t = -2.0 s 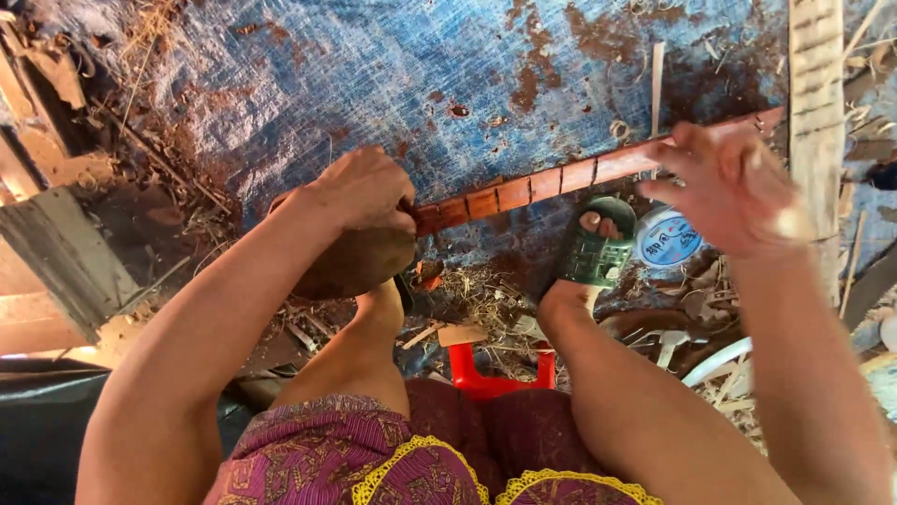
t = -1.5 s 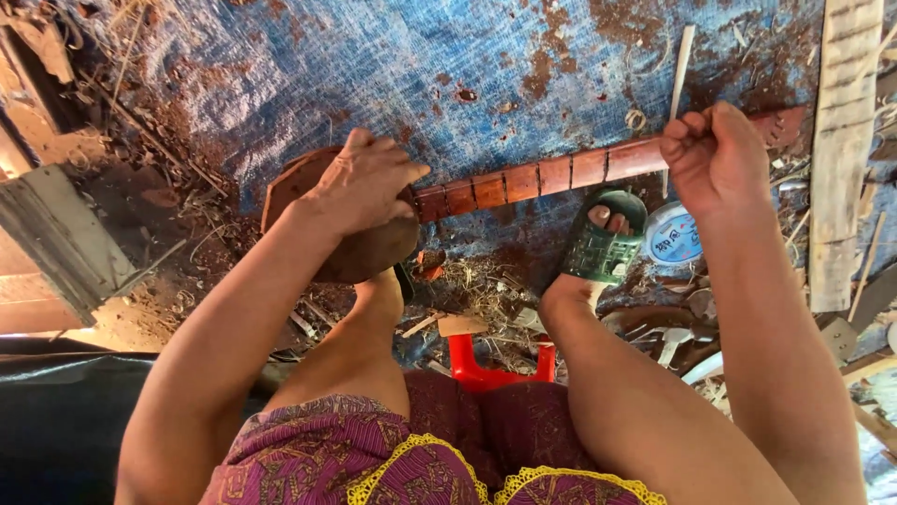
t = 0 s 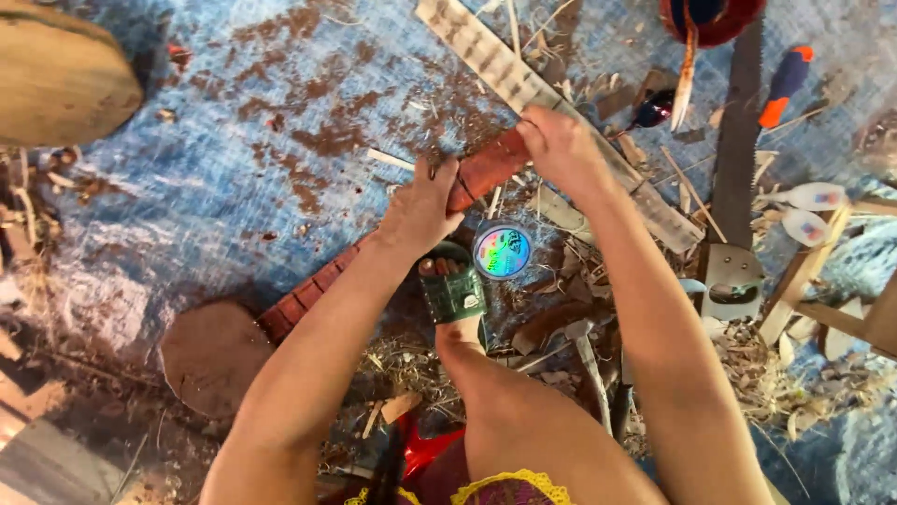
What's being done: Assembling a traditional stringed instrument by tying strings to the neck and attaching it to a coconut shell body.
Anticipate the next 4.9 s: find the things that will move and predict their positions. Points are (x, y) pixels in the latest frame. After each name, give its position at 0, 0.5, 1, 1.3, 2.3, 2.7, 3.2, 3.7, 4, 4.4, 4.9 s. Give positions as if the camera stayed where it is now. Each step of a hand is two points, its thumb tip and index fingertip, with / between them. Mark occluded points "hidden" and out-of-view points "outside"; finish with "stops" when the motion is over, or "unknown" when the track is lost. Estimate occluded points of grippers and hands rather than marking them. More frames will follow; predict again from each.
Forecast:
wooden stringed instrument with red neck: (325, 283) (300, 309) (295, 308) (298, 307) (304, 307) (306, 305) (313, 302) (313, 302) (308, 303) (307, 304) (300, 302)
left hand: (459, 218)/(454, 164) (429, 291)/(436, 248) (475, 260)/(470, 259) (476, 265)/(478, 262) (484, 265)/(484, 268) (489, 266)/(489, 265) (494, 286)/(489, 261) (491, 282)/(488, 265) (489, 277)/(489, 264) (489, 271)/(494, 264) (478, 265)/(483, 270)
right hand: (517, 125)/(523, 133) (507, 243)/(507, 242) (528, 238)/(531, 248) (550, 247)/(552, 264) (500, 274)/(507, 268) (511, 266)/(509, 276) (523, 246)/(519, 259) (521, 242)/(518, 257) (522, 276)/(517, 286) (484, 298)/(485, 305) (470, 286)/(475, 295)

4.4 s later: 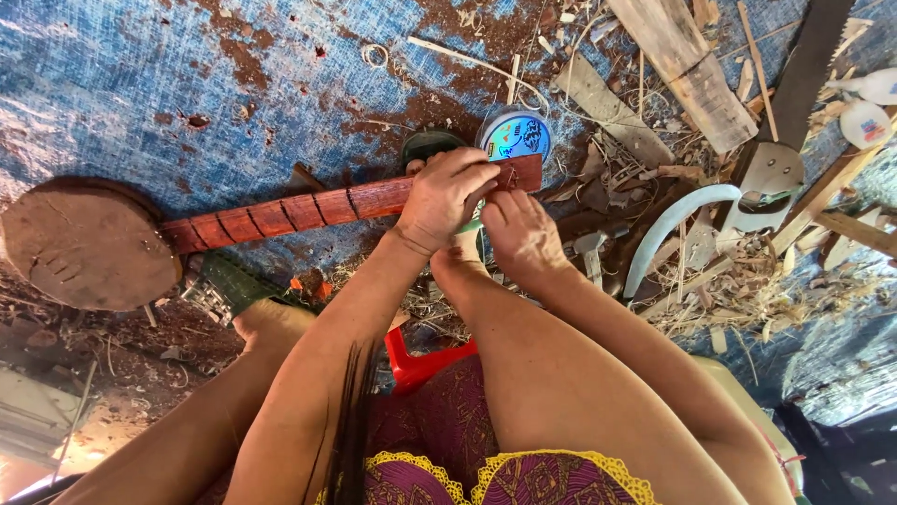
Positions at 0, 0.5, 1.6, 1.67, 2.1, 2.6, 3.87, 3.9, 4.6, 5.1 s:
left hand: (498, 177)/(504, 168) (485, 169)/(491, 175) (503, 172)/(505, 169) (503, 167)/(503, 168) (521, 197)/(497, 190) (505, 185)/(501, 185) (517, 160)/(519, 157) (517, 160)/(517, 157) (518, 161)/(521, 156) (505, 156)/(517, 148)
right hand: (491, 211)/(491, 219) (478, 196)/(482, 207) (558, 131)/(554, 141) (559, 131)/(553, 142) (555, 132)/(549, 144) (551, 138)/(547, 146) (614, 188)/(611, 172) (623, 184)/(626, 158) (524, 198)/(527, 200) (495, 194)/(504, 201)

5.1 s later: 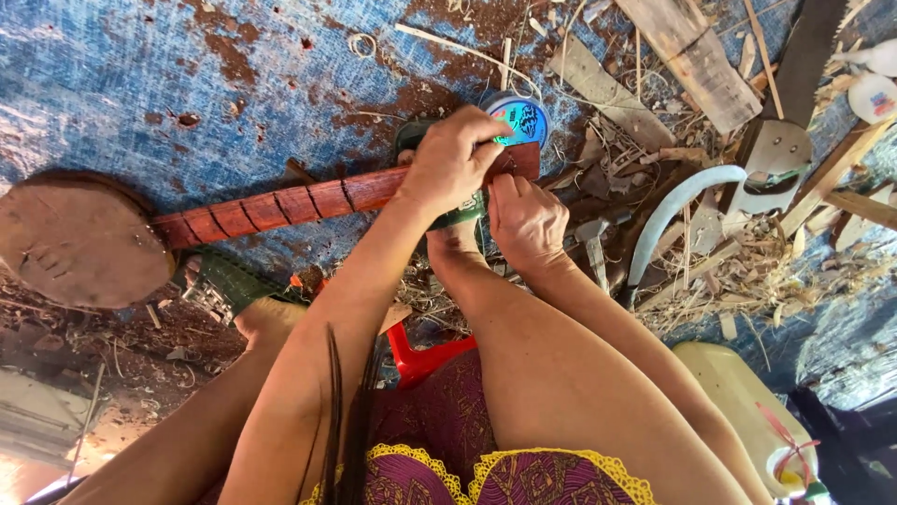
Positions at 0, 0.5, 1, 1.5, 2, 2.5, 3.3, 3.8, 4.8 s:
left hand: (502, 146)/(513, 139) (498, 174)/(493, 168) (492, 178)/(485, 167) (494, 174)/(486, 164) (494, 175)/(486, 165) (493, 177)/(485, 166) (484, 175)/(476, 168) (485, 172)/(476, 163) (490, 177)/(484, 167)
right hand: (493, 186)/(503, 193) (492, 203)/(503, 211) (505, 168)/(512, 158) (501, 167)/(512, 150) (502, 167)/(514, 147) (499, 174)/(501, 153) (529, 157)/(520, 162) (531, 159)/(517, 164) (490, 173)/(487, 153)

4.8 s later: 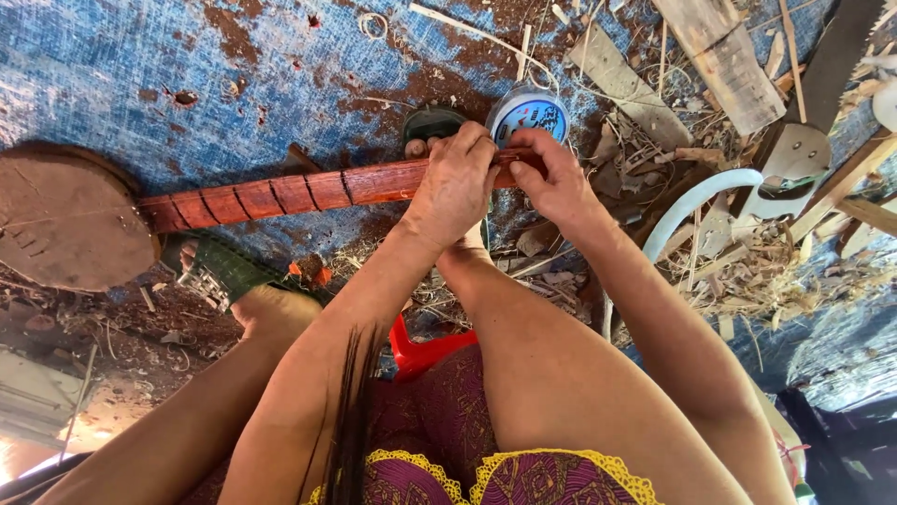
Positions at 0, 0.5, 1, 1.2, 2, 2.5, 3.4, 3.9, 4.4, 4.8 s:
left hand: (499, 169)/(493, 157) (497, 149)/(494, 142) (472, 138)/(493, 125) (457, 152)/(481, 136) (485, 159)/(473, 150) (436, 219)/(469, 150) (406, 164)/(450, 128) (406, 174)/(444, 133) (431, 188)/(494, 135) (416, 184)/(500, 137)
right hand: (500, 164)/(497, 144) (523, 144)/(511, 132) (507, 145)/(510, 139) (502, 138)/(503, 129) (456, 198)/(463, 207) (456, 217)/(464, 215) (454, 205)/(458, 196) (446, 162)/(452, 168) (536, 65)/(536, 87) (578, 112)/(574, 126)

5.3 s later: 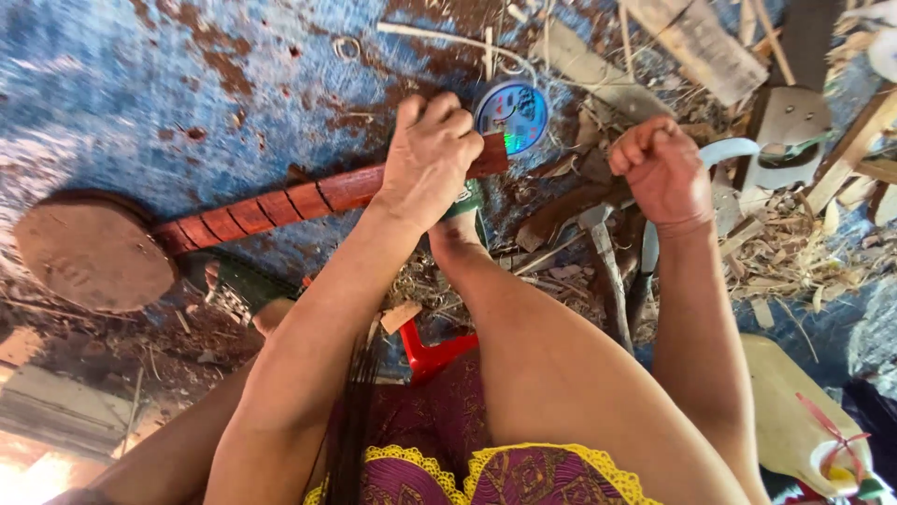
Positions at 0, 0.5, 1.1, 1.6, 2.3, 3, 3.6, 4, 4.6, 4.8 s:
wooden stringed instrument with red neck: (252, 215) (262, 236) (299, 236) (308, 229) (294, 239) (294, 239) (295, 237) (291, 239) (286, 233) (282, 233)
curved sickle knife: (709, 153) (709, 153) (709, 153) (709, 153) (679, 227) (605, 207) (543, 165) (558, 141) (535, 138) (527, 137)
left hand: (458, 155)/(466, 150) (472, 155)/(467, 142) (496, 163)/(504, 145) (503, 141)/(509, 137) (527, 144)/(523, 134) (532, 141)/(527, 136) (530, 145)/(523, 143) (528, 144)/(525, 139) (525, 143)/(523, 140) (514, 146)/(517, 143)
right hand: (653, 134)/(647, 150) (551, 220)/(549, 199) (515, 138)/(504, 132) (560, 154)/(561, 130) (667, 259)/(674, 251) (629, 255)/(605, 266) (564, 191)/(564, 144) (569, 181)/(566, 135) (529, 184)/(549, 134) (520, 183)/(545, 140)

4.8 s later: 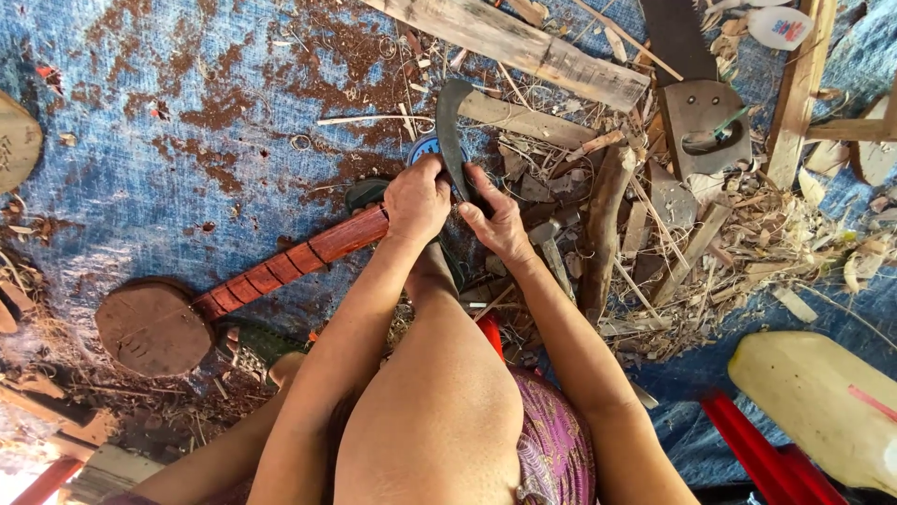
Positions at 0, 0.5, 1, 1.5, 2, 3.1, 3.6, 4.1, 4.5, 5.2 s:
wooden stringed instrument with red neck: (261, 278) (258, 276) (257, 273) (252, 268) (233, 262) (256, 262) (278, 259) (263, 264) (259, 261) (250, 261)
curved sickle knife: (455, 168) (478, 127) (631, 200) (630, 190) stops
long pale wooden plank: (462, 24) (489, 17) (521, 9) stops
left hand: (444, 177)/(447, 174) (457, 187)/(461, 187) (464, 178)/(465, 174) (462, 178)/(465, 173) (407, 173)/(411, 146) (426, 206)/(417, 174) (428, 183)/(428, 193) (447, 205)/(435, 160) (451, 193)/(442, 173) (409, 186)/(404, 193)
right hand: (455, 206)/(468, 167) (472, 165)/(481, 131) (630, 244)/(643, 210) (468, 173)/(468, 167) (479, 166)/(474, 162) (480, 124)/(476, 138) (489, 139)/(484, 137) (495, 136)/(493, 141) (485, 187)/(480, 197) (433, 234)/(432, 237)

